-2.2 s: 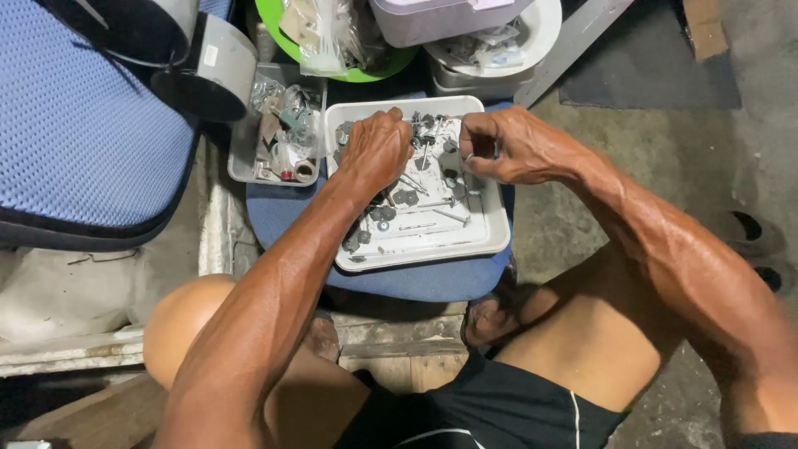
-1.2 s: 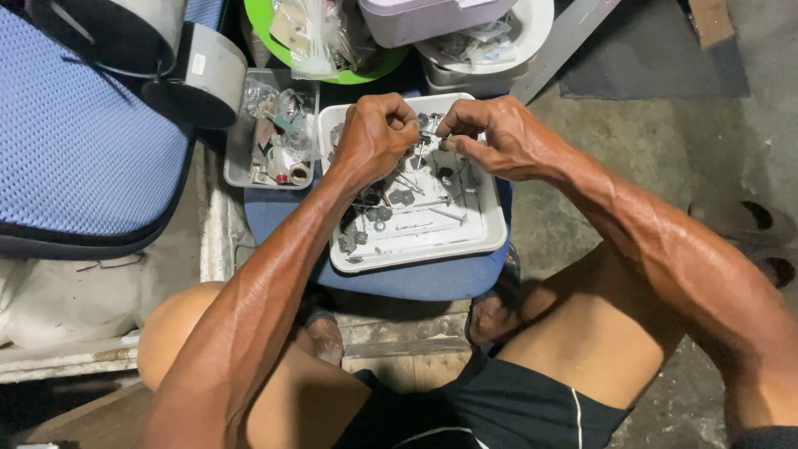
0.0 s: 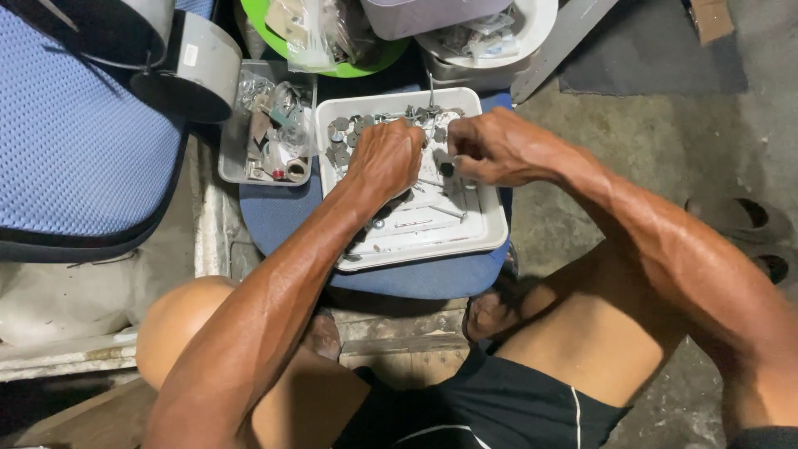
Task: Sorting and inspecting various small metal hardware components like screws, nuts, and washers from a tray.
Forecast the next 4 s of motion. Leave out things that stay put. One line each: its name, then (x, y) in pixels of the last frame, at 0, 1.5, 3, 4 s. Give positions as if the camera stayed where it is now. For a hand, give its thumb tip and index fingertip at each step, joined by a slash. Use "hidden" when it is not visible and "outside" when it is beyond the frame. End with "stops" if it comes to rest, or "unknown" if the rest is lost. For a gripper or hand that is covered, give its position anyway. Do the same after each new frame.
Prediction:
silver roofing nail: hidden hidden (470, 117) (451, 121)
left hand: (410, 157)/(409, 158) (449, 136)/(442, 134) (437, 147)/(424, 164) (431, 115)/(429, 118)
right hand: (464, 170)/(465, 165) (444, 138)/(443, 104) (473, 100)/(470, 101) (459, 129)/(459, 127)

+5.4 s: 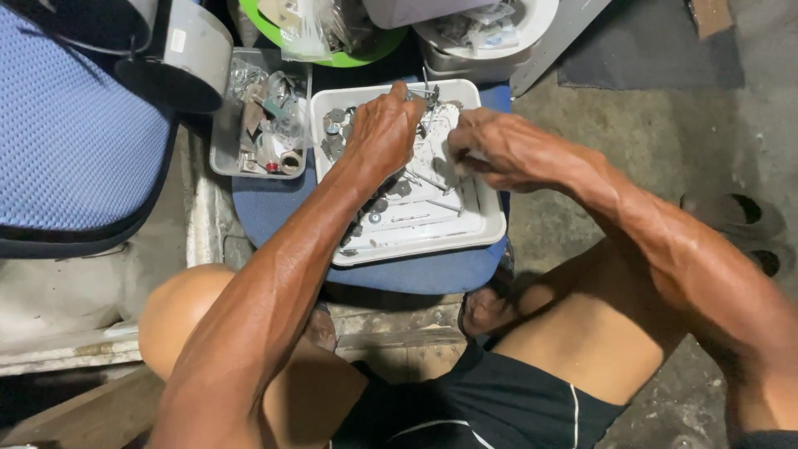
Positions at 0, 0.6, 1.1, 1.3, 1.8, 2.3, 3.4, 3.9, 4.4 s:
silver roofing nail: hidden (451, 133) (465, 138) (465, 141) (460, 140) (450, 136) (445, 119) hidden hidden
left hand: (400, 131)/(412, 123) (409, 119)/(412, 126) (384, 141)/(406, 154) (370, 139)/(377, 143) (394, 149)/(395, 152) (396, 138)/(400, 140) (435, 116)/(440, 126) (387, 185)/(390, 185) (382, 143)/(385, 143)
right hand: (467, 172)/(460, 167) (466, 145)/(472, 145) (475, 138)/(474, 141) (476, 147)/(477, 148) (473, 145)/(472, 145) (464, 144)/(460, 143) (441, 128)/(450, 112) (487, 181)/(466, 170) (481, 139)/(482, 130)

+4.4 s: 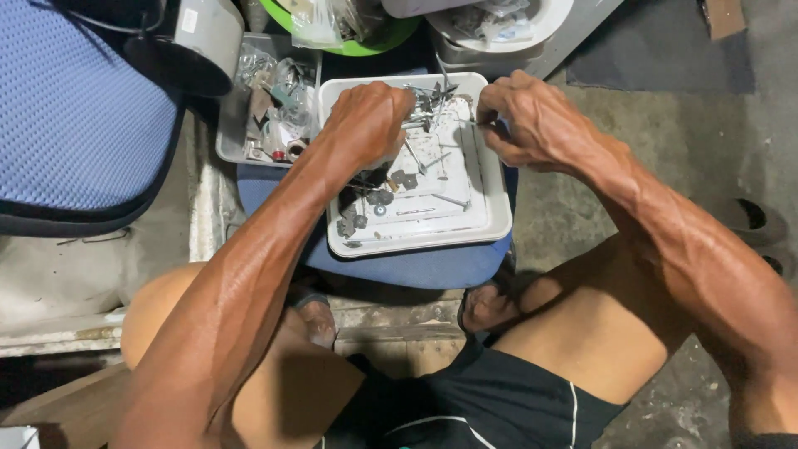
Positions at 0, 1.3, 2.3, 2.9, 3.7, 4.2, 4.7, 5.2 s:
silver roofing nail: (471, 122) (455, 145) (449, 145) (442, 139) (442, 112) hidden hidden hidden
silver roofing nail: (451, 201) (451, 201) (451, 201) (451, 201) (451, 201) (451, 201) (444, 176) (436, 149)
left hand: (391, 136)/(394, 136) (382, 158)/(383, 167) (386, 141)/(390, 147) (419, 132)/(426, 137) (432, 94)/(432, 103) (389, 151)/(400, 155) (385, 172)/(381, 172) (418, 137)/(417, 141)
right hand: (491, 134)/(492, 126) (473, 151)/(471, 146) (466, 159)/(467, 151) (463, 149)/(461, 149) (440, 125)/(433, 98) (453, 117)/(464, 90) (464, 210)/(453, 201) (448, 162)/(457, 164)

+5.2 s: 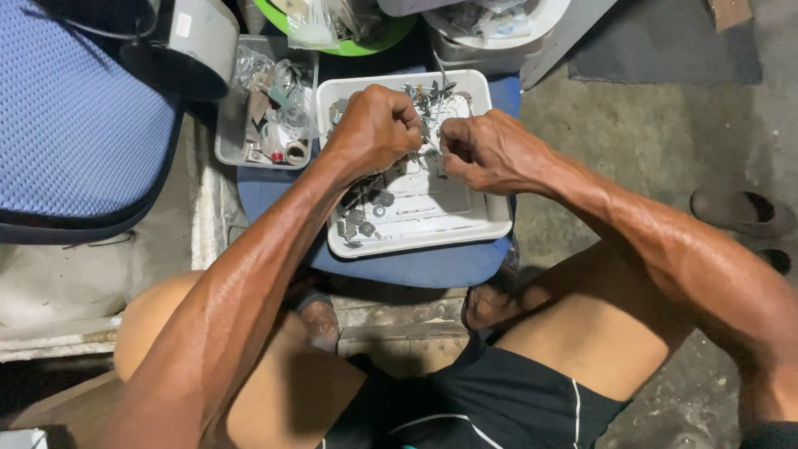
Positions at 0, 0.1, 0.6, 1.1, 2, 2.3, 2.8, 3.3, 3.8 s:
silver roofing nail: (435, 147) (437, 144) (444, 123) hidden hidden hidden hidden hidden hidden
silver roofing nail: hidden hidden hidden hidden hidden hidden hidden (435, 129) (437, 100)
left hand: (417, 136)/(416, 139) (421, 131)/(422, 133) (431, 118)/(434, 127) (418, 135)/(423, 138) (358, 136)/(369, 141) (365, 79)/(357, 70) (361, 146)/(373, 157) (372, 132)/(357, 136) (408, 94)/(400, 86)
right hand: (448, 160)/(457, 162) (449, 160)/(463, 159) (445, 121)/(455, 124) (443, 111)/(450, 99) (409, 183)/(418, 187) (404, 134)/(371, 110) (420, 148)/(415, 141) (445, 129)/(444, 129) (449, 96)/(442, 96)

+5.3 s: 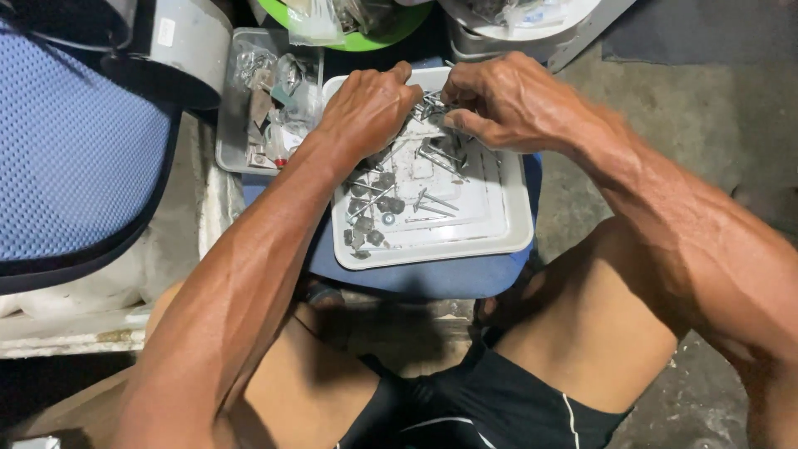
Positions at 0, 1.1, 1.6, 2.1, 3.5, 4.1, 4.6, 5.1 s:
silver roofing nail: (443, 115) (455, 91) (452, 111) (440, 107) hidden hidden hidden hidden
silver roofing nail: (439, 201) (439, 201) (439, 201) (439, 201) (439, 201) (439, 201) (446, 151) (456, 90)
dark rubber washer: hidden hidden (406, 97) (429, 102) hidden hidden hidden hidden
left hand: (403, 91)/(399, 104) (348, 121)/(364, 130) (406, 100)/(404, 101) (426, 105)/(422, 103) (381, 128)/(391, 127) (372, 167)/(366, 162) (389, 131)/(387, 131) (409, 100)/(403, 107)
right hand: (447, 115)/(455, 107) (460, 94)/(461, 86) (455, 116)/(440, 111) (445, 111)/(440, 100) (452, 154)/(466, 158) (453, 188)/(458, 186) (438, 200)/(448, 195) (451, 91)/(450, 95)

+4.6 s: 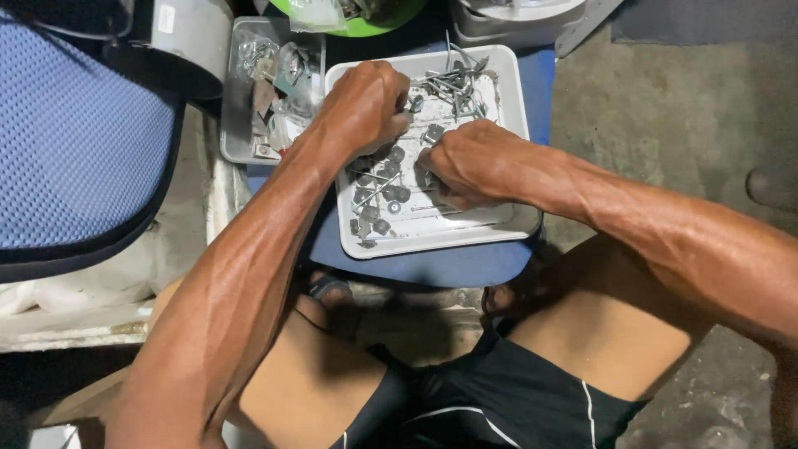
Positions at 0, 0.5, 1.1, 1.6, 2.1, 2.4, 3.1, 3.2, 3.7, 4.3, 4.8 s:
silver roofing nail: (458, 134) (466, 69) (454, 73) (450, 49) (440, 68) hidden hidden hidden hidden hidden hidden
silver roofing nail: (454, 188) (454, 188) (454, 188) (454, 188) (454, 188) (454, 188) (453, 148) (453, 142) (452, 112) (443, 106) (437, 108)
dark rubber washer: hidden (420, 85) (438, 84) (430, 59) (432, 69) hidden hidden hidden hidden hidden hidden
left hand: (396, 117)/(395, 116) (418, 83)/(411, 90) (426, 88)/(424, 84) (428, 55)/(427, 57) (430, 70)/(429, 66) (391, 109)/(411, 119) (368, 133)/(384, 158) (398, 146)/(380, 158) (404, 132)/(411, 139) (423, 104)/(420, 98) (431, 105)/(428, 102)
right hand: (447, 186)/(458, 180) (460, 71)/(460, 76) (457, 73)/(449, 72) (455, 47)/(424, 33) (428, 70)/(431, 57) (449, 81)/(458, 56) (455, 149)/(450, 152) (460, 140)/(451, 137) (454, 111)/(453, 101) (442, 111)/(446, 103) (433, 115)/(446, 108)

